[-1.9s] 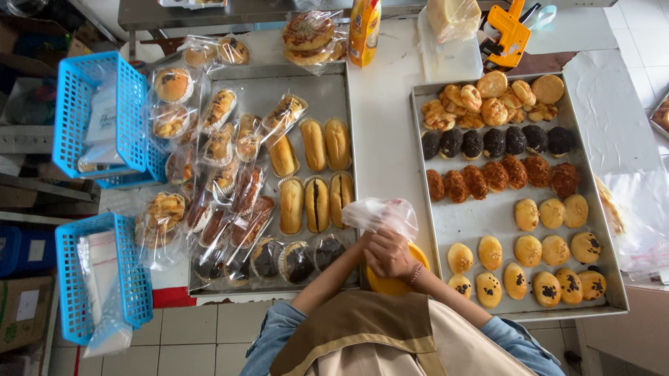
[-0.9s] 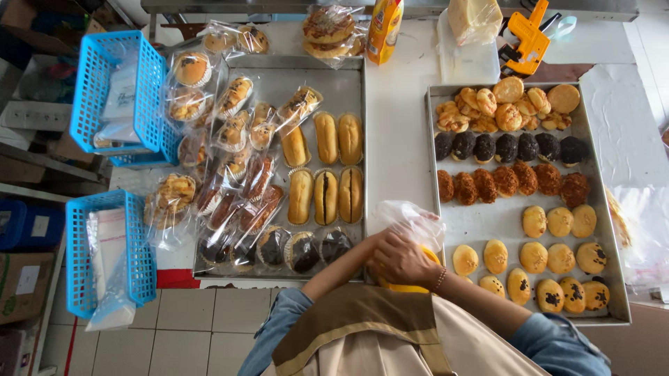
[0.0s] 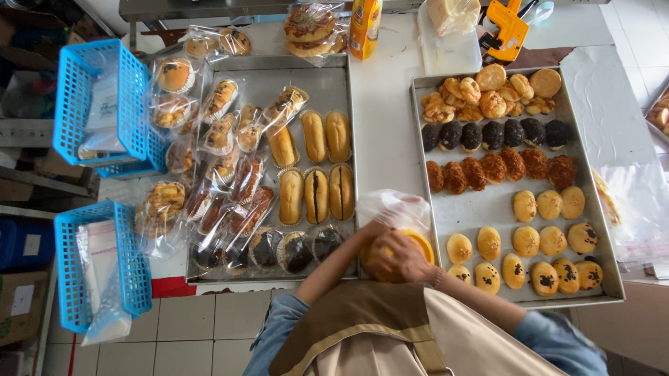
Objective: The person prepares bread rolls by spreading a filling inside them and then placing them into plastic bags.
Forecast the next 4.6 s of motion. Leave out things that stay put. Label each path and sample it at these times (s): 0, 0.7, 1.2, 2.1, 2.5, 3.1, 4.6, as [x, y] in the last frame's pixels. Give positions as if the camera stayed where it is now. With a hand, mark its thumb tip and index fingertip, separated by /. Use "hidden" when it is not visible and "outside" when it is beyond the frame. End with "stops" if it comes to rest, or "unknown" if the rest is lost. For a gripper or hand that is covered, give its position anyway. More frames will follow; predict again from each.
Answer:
clear plastic piping bag: [394, 210] [383, 203] [399, 212] [379, 192] [309, 215] [330, 221] [415, 247]
round yellow lid: [401, 254] [418, 260] [408, 267] [461, 284] [400, 198] [381, 187] [381, 187]
yellow tub of filling: [397, 263] [414, 266] [405, 273] [391, 265] stops
left hand: [399, 215]/[414, 212] [392, 207]/[405, 203] [415, 224]/[417, 229] [387, 191]/[401, 183] [312, 208]/[341, 198] [324, 218]/[341, 194] [404, 272]/[408, 266]
right hand: [379, 261]/[385, 258] [407, 230]/[409, 227] [386, 232]/[394, 230] [484, 288]/[491, 277] [406, 187]/[421, 192] [366, 232]/[358, 211] [421, 255]/[420, 239]

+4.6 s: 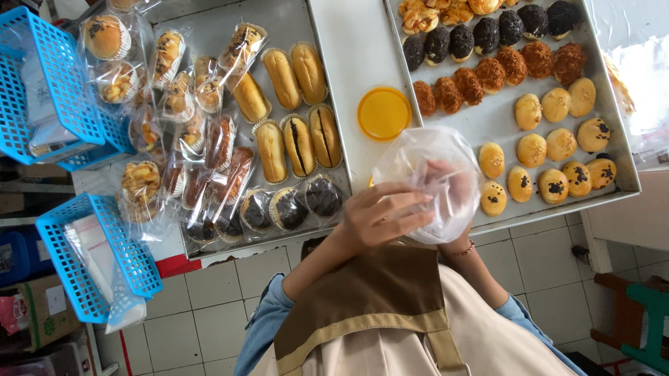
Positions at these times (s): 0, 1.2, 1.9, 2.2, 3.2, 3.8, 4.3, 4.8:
clear plastic piping bag: [431, 183] [455, 202] [438, 205] [434, 204] [405, 219] [407, 210] stops
yellow tub of filling: [375, 183] [375, 183] [375, 183] [390, 189] [407, 195] [414, 201] [416, 200] [420, 199]
left hand: [424, 216]/[431, 210] [435, 237]/[443, 229] [423, 249]/[405, 181] [436, 264]/[382, 177] [373, 222]/[362, 188] [395, 227]/[382, 195] [400, 229]/[364, 188] [399, 226]/[362, 184]
right hand: [434, 188]/[431, 170] [455, 190]/[460, 174] [414, 231]/[413, 186] [400, 221]/[412, 169] [385, 226]/[402, 194] [379, 219]/[395, 194] [380, 215]/[391, 196] [385, 213]/[393, 195]

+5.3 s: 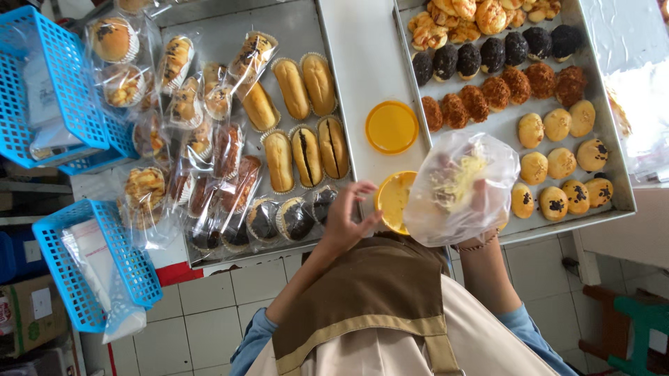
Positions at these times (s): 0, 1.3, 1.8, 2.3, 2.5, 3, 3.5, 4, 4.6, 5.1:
clear plastic piping bag: [460, 188] [419, 182] [406, 188] [411, 196] [410, 191] [455, 155] [413, 158] [327, 116] [307, 82] [281, 13]
yellow tub of filling: [398, 202] [390, 194] [394, 186] [396, 182] [395, 181] [435, 213] stops
left hand: [385, 216]/[370, 185] [403, 228]/[365, 174] [403, 222]/[361, 172] [402, 220]/[360, 171] [403, 221]/[357, 169] [389, 161]/[400, 152] [359, 152]/[375, 142] [288, 87]/[305, 64] [185, 56]/outside [192, 1]/outside
right hand: [447, 179]/[448, 156] [397, 191]/[396, 175] [398, 186]/[391, 178] [396, 196]/[392, 189] [400, 186]/[394, 180] [471, 142]/[444, 114] [470, 122]/[431, 112] [377, 84]/[351, 80] [374, 20]/[374, 26] outside

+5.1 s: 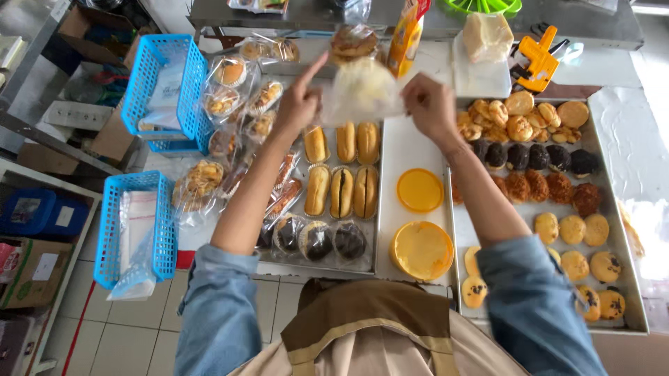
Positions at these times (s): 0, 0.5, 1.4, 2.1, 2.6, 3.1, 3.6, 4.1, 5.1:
clear plastic piping bag: [362, 92] [369, 194] [344, 126] [357, 130] [328, 143] [316, 162] [336, 167] [334, 175] [360, 183]
round yellow lid: [420, 190] [420, 190] [420, 190] [420, 190] [420, 190] [423, 175] [406, 222] [414, 226] [405, 79]
left hand: [311, 69]/[307, 37] [316, 117]/[317, 81] [349, 115]/[346, 100] [341, 104]/[363, 100] [304, 120]/[310, 129] [280, 144]/[290, 157] [302, 140]/[312, 155] [300, 147]/[309, 162] [338, 175]/[360, 175]
right hand: [418, 77]/[414, 82] [434, 133]/[430, 141] [341, 72]/[344, 72] [367, 126]/[372, 124] [403, 176]/[410, 134] [412, 198]/[429, 159] [396, 259]/[432, 238] [380, 258]/[388, 222] [370, 160]/[374, 145]

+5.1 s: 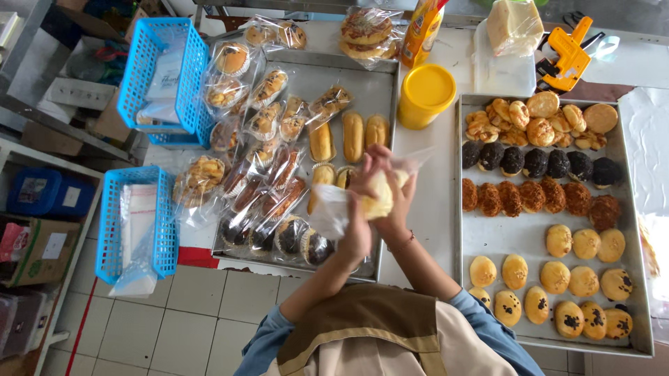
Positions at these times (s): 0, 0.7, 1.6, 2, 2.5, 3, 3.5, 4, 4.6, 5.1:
clear plastic piping bag: [374, 194] [326, 239] outside outside outside outside outside outside outside outside
scissors: hidden hidden hidden hidden hidden [207, 78] [207, 78] [207, 78] [238, 45] [170, 25]
left hand: [352, 189]/[374, 187] [322, 207]/[337, 185] outside outside outside outside outside outside outside outside
right hand: [384, 170]/[387, 152] [315, 281]/[326, 263] outside outside outside outside outside outside [222, 40]/[233, 41] [144, 11]/[169, 13]

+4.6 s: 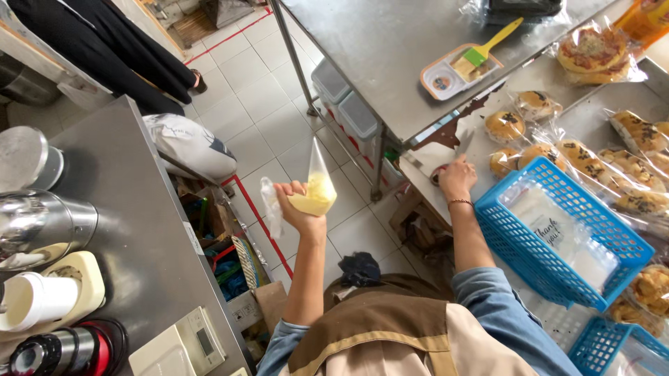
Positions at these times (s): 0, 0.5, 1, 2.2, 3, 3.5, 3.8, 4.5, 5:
clear plastic piping bag: [311, 195] [331, 202] [369, 209] [366, 217] [365, 220] [357, 223] [352, 224] [369, 229] [370, 229]
scissors: [452, 162] [434, 188] [450, 247] [437, 240] [437, 241] [436, 242] [444, 242] [432, 240] [433, 238]
left hand: [273, 186]/[289, 197] [296, 173]/[307, 191] [342, 168]/[349, 190] [339, 175]/[345, 199] [335, 179]/[342, 203] [327, 184]/[335, 207] [319, 185]/[328, 204] [348, 183]/[350, 208] [350, 184]/[352, 207]
right hand: [442, 168]/[460, 161] [434, 192]/[443, 176] [443, 256]/[441, 226] [441, 265]/[434, 232] [439, 270]/[433, 236] [436, 266]/[436, 229] [436, 266]/[436, 224] [427, 270]/[427, 222] [428, 267]/[430, 219]

